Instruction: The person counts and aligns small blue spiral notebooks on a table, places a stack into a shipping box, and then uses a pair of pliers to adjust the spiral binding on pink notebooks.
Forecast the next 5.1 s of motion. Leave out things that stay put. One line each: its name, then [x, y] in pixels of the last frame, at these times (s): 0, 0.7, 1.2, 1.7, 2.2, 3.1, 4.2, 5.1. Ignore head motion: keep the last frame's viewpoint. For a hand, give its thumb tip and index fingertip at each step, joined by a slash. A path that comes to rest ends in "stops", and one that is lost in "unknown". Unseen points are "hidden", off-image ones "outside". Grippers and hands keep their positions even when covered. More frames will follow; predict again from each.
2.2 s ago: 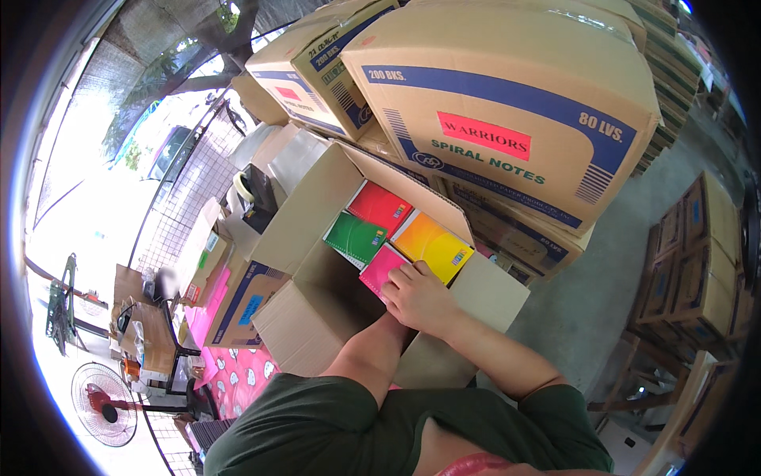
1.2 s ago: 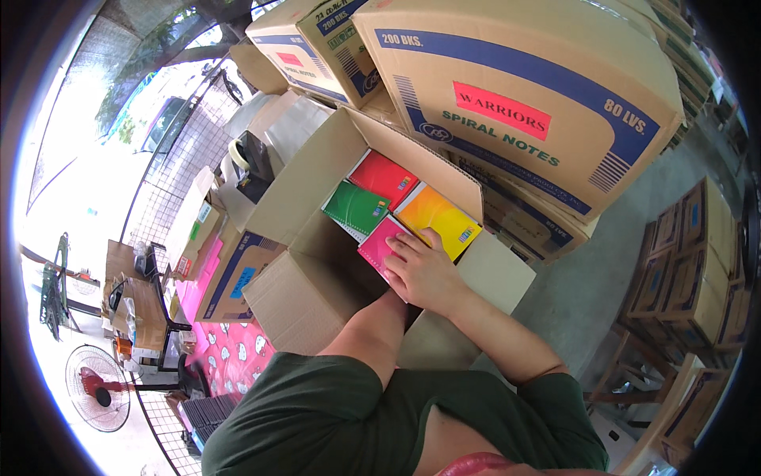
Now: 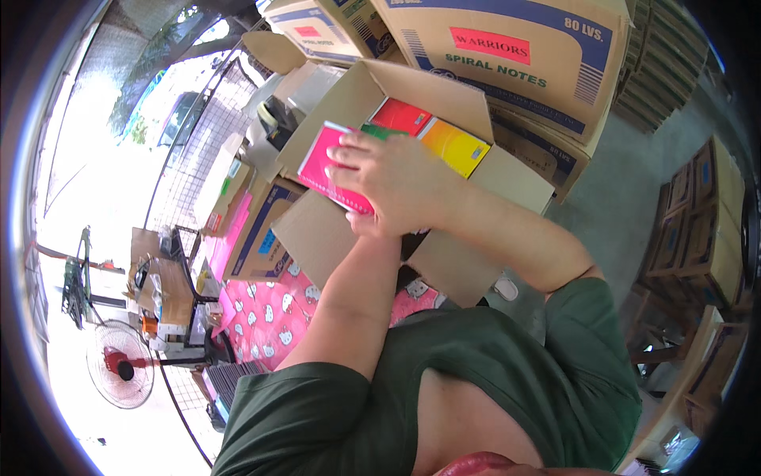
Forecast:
stack of pink unbound notebooks: [341, 169] [193, 365] [297, 409] [294, 396] [303, 406] [313, 390] [303, 417] [303, 417]
left hand: [380, 156]/[387, 158] [250, 322]/[257, 306] [334, 388]/[343, 379] [338, 380]/[349, 372] [321, 398]/[334, 386] [295, 397]/[288, 385] [400, 387]/[419, 385] [399, 381]/[408, 387]
right hand: [358, 213]/[338, 172] [221, 382]/[205, 366] [308, 417]/[286, 415] [305, 404]/[285, 402] [321, 416]/[301, 414] [324, 337]/[323, 331] [278, 451]/[267, 431] outside

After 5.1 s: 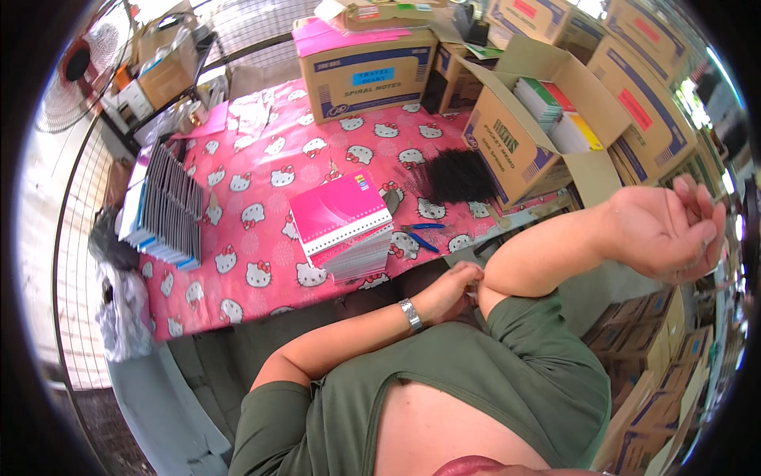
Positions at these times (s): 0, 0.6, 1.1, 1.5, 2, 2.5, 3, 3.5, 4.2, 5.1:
pink notebook: [340, 212] [332, 209] [344, 214] [335, 198] [321, 199] [322, 199] [318, 211] [330, 204] [341, 195] [352, 197]
black spiral coil: hidden hidden [423, 170] [409, 178] [390, 165] [389, 179] [394, 199] [432, 206] [376, 177] [347, 180]
dark green rubber pad: [391, 201] [391, 201] [391, 201] [391, 201] [391, 201] [391, 201] [389, 195] [386, 188] [368, 155] [346, 156]
left hand: [478, 261]/[484, 272] [371, 230]/[364, 205] [349, 230]/[354, 208] [348, 195]/[349, 171] [352, 192]/[351, 176] [348, 192]/[354, 175] [360, 207]/[355, 190] [358, 203]/[339, 189] [375, 196]/[341, 174] [326, 193]/[313, 175]
right hand: [710, 232]/[716, 209] [410, 209]/[415, 201] [427, 161]/[420, 156] [422, 181]/[405, 162] [390, 168]/[379, 160] [392, 186]/[376, 178] [379, 168]/[361, 155] [378, 194]/[377, 184] [387, 161]/[362, 154] [358, 154]/[331, 160]

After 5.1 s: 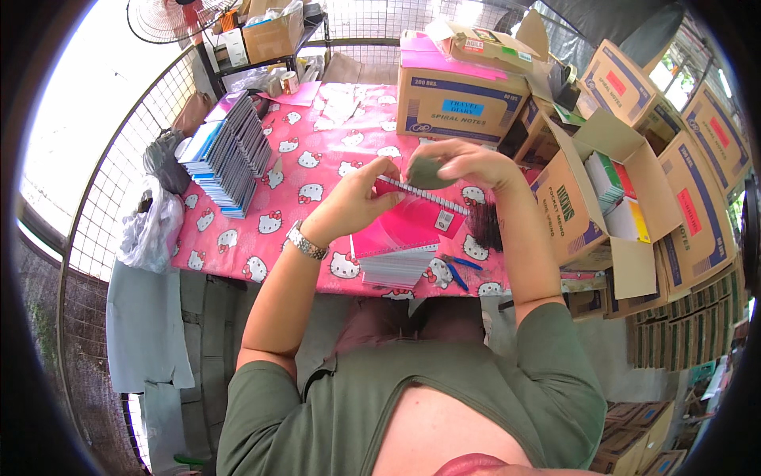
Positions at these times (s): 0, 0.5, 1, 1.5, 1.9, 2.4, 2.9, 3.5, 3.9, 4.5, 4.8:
pink notebook: [420, 211] [405, 191] [412, 194] [408, 168] [402, 170] [307, 257] [309, 248] stops
pink notebook: [390, 234] [390, 234] [390, 234] [390, 234] [390, 234] [390, 234] [397, 226] [398, 201] [397, 202] [397, 203] [404, 203]
black spiral coil: [421, 194] [409, 172] [415, 173] [410, 163] [406, 168] [292, 256] hidden hidden hidden hidden hidden
black spiral coil: hidden hidden hidden hidden hidden hidden [483, 208] [460, 211] [457, 198] [463, 214] [479, 219]
blue-handled pliers: [457, 267] [449, 264] [421, 220] [403, 225] [409, 242] [448, 267] stops
dark green rubber pad: [429, 173] hidden hidden hidden hidden [442, 226] [442, 226] [442, 226] [442, 226] hidden hidden
left hand: [399, 198]/[393, 178] [378, 188]/[372, 182] [385, 190]/[381, 181] [377, 194]/[378, 181] [362, 202]/[366, 182] [288, 269]/[275, 261] [400, 256]/[409, 237] [413, 200]/[419, 187] [421, 205]/[424, 194] [428, 211]/[437, 194] [441, 214]/[443, 202]
right hand: [440, 175]/[414, 171] [442, 270]/[455, 246] [422, 242]/[431, 201] [410, 248]/[414, 210] [416, 255]/[399, 232] [450, 248]/[459, 235] [491, 193]/[484, 190] [456, 218]/[462, 186] [457, 205]/[448, 190] [459, 207]/[454, 182] [436, 221]/[435, 212]

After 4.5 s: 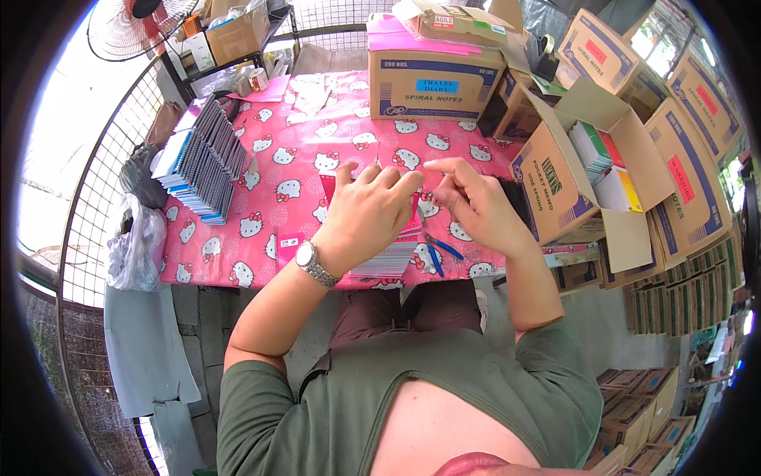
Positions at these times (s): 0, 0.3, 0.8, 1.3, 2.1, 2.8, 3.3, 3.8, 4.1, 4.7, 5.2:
pink notebook: [371, 194] [377, 194] [365, 198] [364, 197] [384, 199] [391, 202] [365, 181] [386, 180] [376, 161] [359, 156] [315, 145]
black spiral coil: [442, 199] [460, 203] [456, 235] [415, 201] [408, 192] [393, 183] [368, 158] [386, 164] [379, 155] [364, 149] [322, 143]
blue-handled pliers: [438, 250] [438, 250] [438, 250] [438, 250] [438, 250] [438, 250] [427, 256] [401, 221] [378, 212] [379, 210] [390, 205]
dark green rubber pad: hidden hidden hidden [443, 165] [437, 167] [391, 160] hidden hidden hidden hidden hidden
left hand: [405, 200]/[412, 180] [418, 202]/[419, 188] [408, 206]/[409, 191] [392, 203]/[374, 181] [406, 209]/[383, 177] [370, 192]/[362, 171] [342, 184]/[338, 179] [356, 191]/[353, 178] [346, 194]/[346, 174] [334, 188]/[334, 164] [294, 182]/[294, 165]
right hand: [437, 192]/[430, 166] [419, 205]/[417, 196] [402, 229]/[396, 211] [454, 167]/[410, 159] [446, 172]/[405, 169] [403, 172]/[384, 165] [400, 230]/[416, 199] [403, 243]/[411, 192] [390, 240]/[384, 196] [389, 231]/[381, 190] [394, 228]/[386, 186]

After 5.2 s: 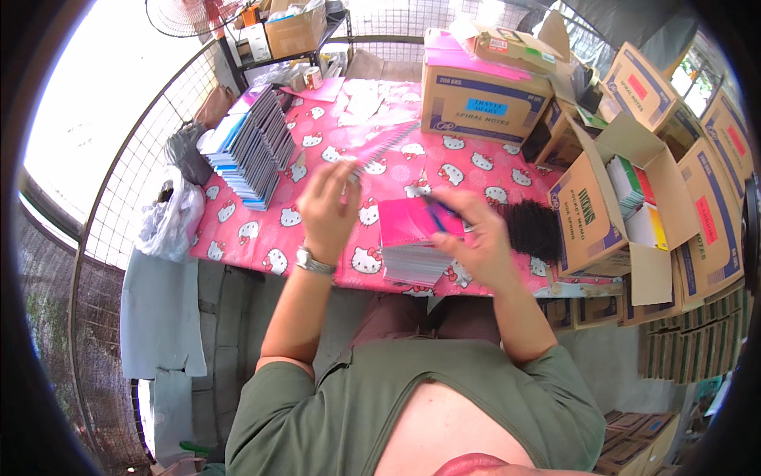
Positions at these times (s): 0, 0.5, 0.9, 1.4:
pink notebook: [380, 145] [320, 254] [340, 242] [340, 242]
pink notebook: [414, 221] [414, 221] [432, 215] [438, 194]
black spiral coil: [383, 145] [304, 255] hidden hidden
black spiral coil: hidden hidden [496, 207] [476, 194]
blue-handled pliers: [438, 212] [469, 267] stops
left hand: [351, 177]/[355, 161] [321, 221]/[319, 203] [429, 250]/[433, 232] [443, 198]/[440, 188]
right hand: [441, 234]/[438, 193] [468, 235]/[478, 224] [500, 217]/[501, 210] [475, 201]/[470, 186]

